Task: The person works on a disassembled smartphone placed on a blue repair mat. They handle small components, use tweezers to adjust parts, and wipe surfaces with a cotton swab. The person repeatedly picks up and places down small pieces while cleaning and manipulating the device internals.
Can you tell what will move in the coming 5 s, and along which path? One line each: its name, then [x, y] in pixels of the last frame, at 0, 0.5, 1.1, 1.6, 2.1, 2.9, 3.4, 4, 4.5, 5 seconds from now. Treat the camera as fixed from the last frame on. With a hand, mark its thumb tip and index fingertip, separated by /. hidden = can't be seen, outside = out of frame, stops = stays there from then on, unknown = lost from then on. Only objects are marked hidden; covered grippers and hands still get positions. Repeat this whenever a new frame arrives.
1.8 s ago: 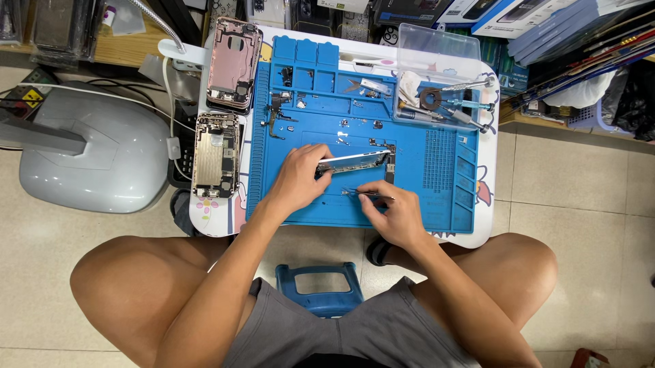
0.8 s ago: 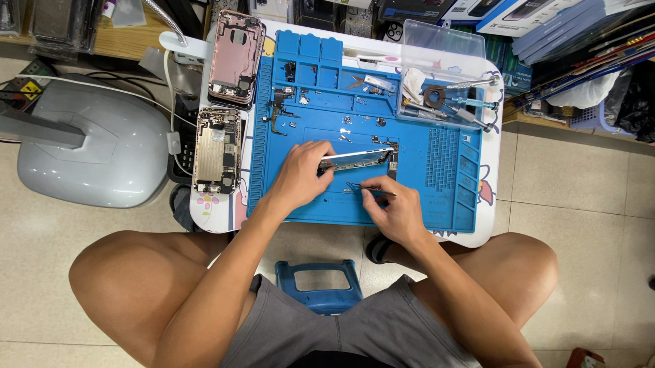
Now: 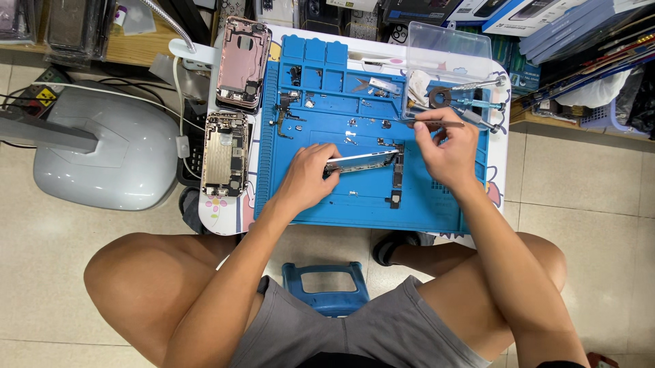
silver phone back housing: [360, 162] [361, 161] [361, 161] [361, 161] [359, 162] [376, 148] [380, 157] [385, 165] [379, 171] [377, 178]
metal tweezers: [432, 123] [418, 109] [416, 110] [430, 112] [451, 186] [450, 182] [455, 191] stops
tiny silver metal piece: [400, 120] [389, 110] [389, 111] hidden hidden hidden hidden hidden hidden hidden
left hand: [337, 169]/[338, 167] [337, 170]/[336, 169] [336, 170]/[336, 168] [335, 169]/[336, 167] [341, 172]/[339, 167] [366, 161]/[358, 160] [372, 179]/[361, 153] [377, 176]/[372, 146] [381, 168]/[383, 138] [363, 173]/[366, 157]
right hand: [419, 124]/[417, 120] [404, 108]/[405, 107] [403, 111]/[401, 111] [418, 112]/[415, 109] [448, 184]/[441, 176] [441, 202]/[444, 178] [424, 191]/[416, 178] [421, 142]/[415, 131] [414, 148]/[409, 139] [413, 145]/[402, 143]

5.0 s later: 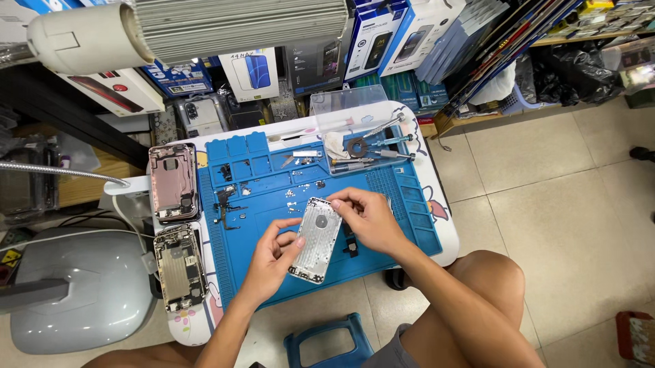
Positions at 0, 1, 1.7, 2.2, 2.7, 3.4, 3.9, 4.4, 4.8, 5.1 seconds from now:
silver phone back housing: [315, 240] [280, 229] [292, 237] [302, 232] [298, 232] [300, 227] [295, 234] [302, 232] [294, 229] [290, 234]
left hand: [302, 240]/[303, 222] [263, 225]/[266, 210] [282, 229]/[289, 222] [293, 219]/[296, 218] [287, 218]/[293, 216] [273, 226]/[270, 212] [258, 224]/[261, 214] [272, 231]/[272, 219] [261, 231]/[266, 221] [260, 233]/[265, 227]
right hand: [333, 202]/[326, 203] [375, 168]/[374, 166] [416, 160]/[414, 151] [409, 159]/[411, 149] [362, 187]/[357, 184] [329, 212]/[327, 204] [325, 212]/[320, 213] [323, 213]/[323, 210] [313, 235]/[311, 219] [315, 245]/[309, 226]

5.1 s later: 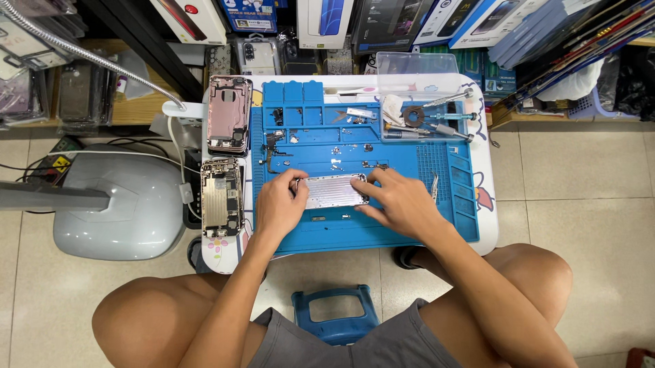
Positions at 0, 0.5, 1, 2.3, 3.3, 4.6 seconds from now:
metal tweezers: [435, 188] [435, 188] [435, 188] hidden [435, 204] [399, 156]
small oblong metal phone component: [317, 218] [317, 218] [317, 218] [317, 218] hidden [349, 178]
left hand: [302, 183]/[307, 179] [325, 212]/[314, 181] [331, 217]/[326, 182] [315, 203]/[316, 201] [320, 223]/[319, 223] [353, 186]/[352, 171]
right hand: [356, 206]/[353, 186] [363, 209]/[354, 190] [367, 205]/[363, 187] [399, 184]/[403, 176] [434, 190]/[444, 199] [389, 155]/[380, 147]

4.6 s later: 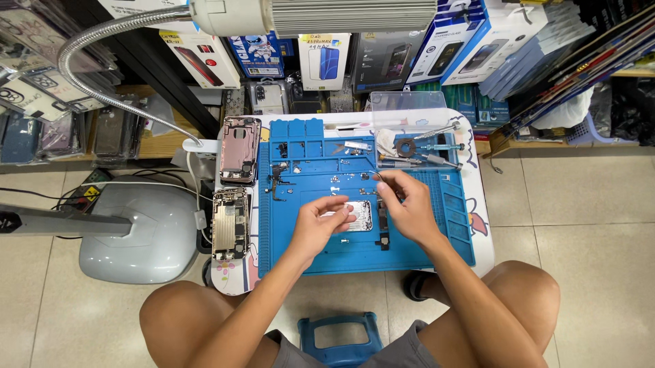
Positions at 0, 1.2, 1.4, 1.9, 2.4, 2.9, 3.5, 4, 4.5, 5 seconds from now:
metal tweezers: [388, 186] [364, 188] [365, 190] [363, 189] [381, 177] [445, 221] hidden hidden hidden hidden
small oblong metal phone component: [346, 205] [354, 190] [355, 190] [354, 191] [353, 190] [351, 192] [340, 183] [327, 182] [326, 182] [336, 189]
small thin metal blade: [338, 149] [338, 149] [338, 149] [338, 149] [338, 149] [338, 149] [338, 149] [346, 154] [355, 159] [367, 166]
left hand: [349, 213]/[349, 199] [357, 196]/[355, 186] [357, 197]/[355, 187] [356, 198]/[354, 189] [355, 195]/[354, 185] [353, 198]/[355, 190] [340, 191]/[338, 178] [328, 188]/[331, 174] [327, 190]/[329, 175] [335, 198]/[336, 177]
right hand: [380, 185]/[372, 177] [362, 194]/[353, 183] [362, 194]/[353, 186] [361, 193]/[351, 186] [385, 182]/[380, 176] [443, 204]/[440, 201] [427, 177]/[428, 180] [339, 153]/[343, 146] [344, 147]/[344, 145] [369, 170]/[363, 157]

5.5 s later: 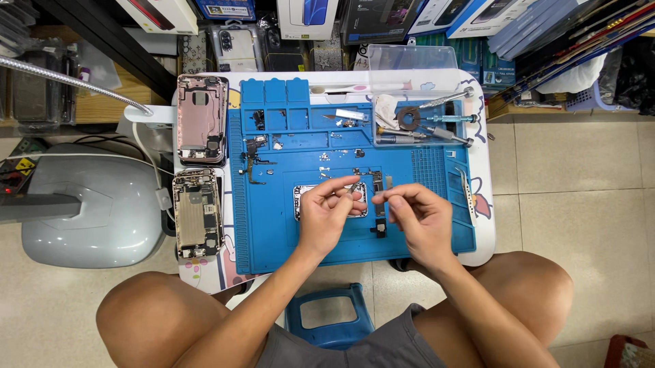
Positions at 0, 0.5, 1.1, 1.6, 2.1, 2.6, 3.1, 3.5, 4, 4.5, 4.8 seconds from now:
small oblong metal phone component: [353, 189] [352, 189] [365, 195] stops
small thin metal blade: [389, 185] [367, 195] [368, 194] [368, 194] [367, 201] [369, 203] [369, 204] [369, 204] [369, 204] [374, 200] [369, 202]
left hand: [349, 199]/[357, 178] [351, 194]/[361, 174] [363, 200]/[367, 183] [365, 203]/[366, 188] [363, 200]/[366, 181] [366, 207]/[366, 184] [366, 209]/[366, 187] [367, 210]/[366, 187] [366, 208]/[365, 186] [366, 204]/[366, 182] [365, 210]/[368, 188]
right hand: [391, 198]/[384, 194] [370, 200]/[362, 197] [367, 197]/[363, 194] [370, 199]/[364, 195] [368, 199]/[364, 202] [371, 201]/[368, 207] [370, 204]/[371, 210] stops

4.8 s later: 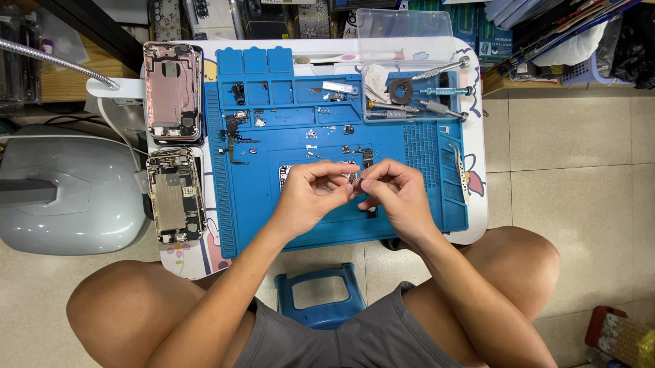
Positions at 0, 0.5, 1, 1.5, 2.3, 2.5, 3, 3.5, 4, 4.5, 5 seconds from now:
left hand: [354, 190]/[358, 167] [353, 195]/[359, 171] [356, 196]/[356, 172] [357, 195]/[354, 176] [354, 192]/[352, 169] [356, 192]/[354, 174] [355, 190]/[350, 178] [347, 182]/[344, 172] stops
right hand: [362, 182]/[364, 186] [361, 186]/[360, 187] [359, 187]/[356, 187] [357, 189]/[353, 188] [363, 180]/[363, 185] [362, 176]/[364, 190] [355, 182]/[356, 201] [356, 175]/[352, 185] [354, 177]/[353, 173] stops

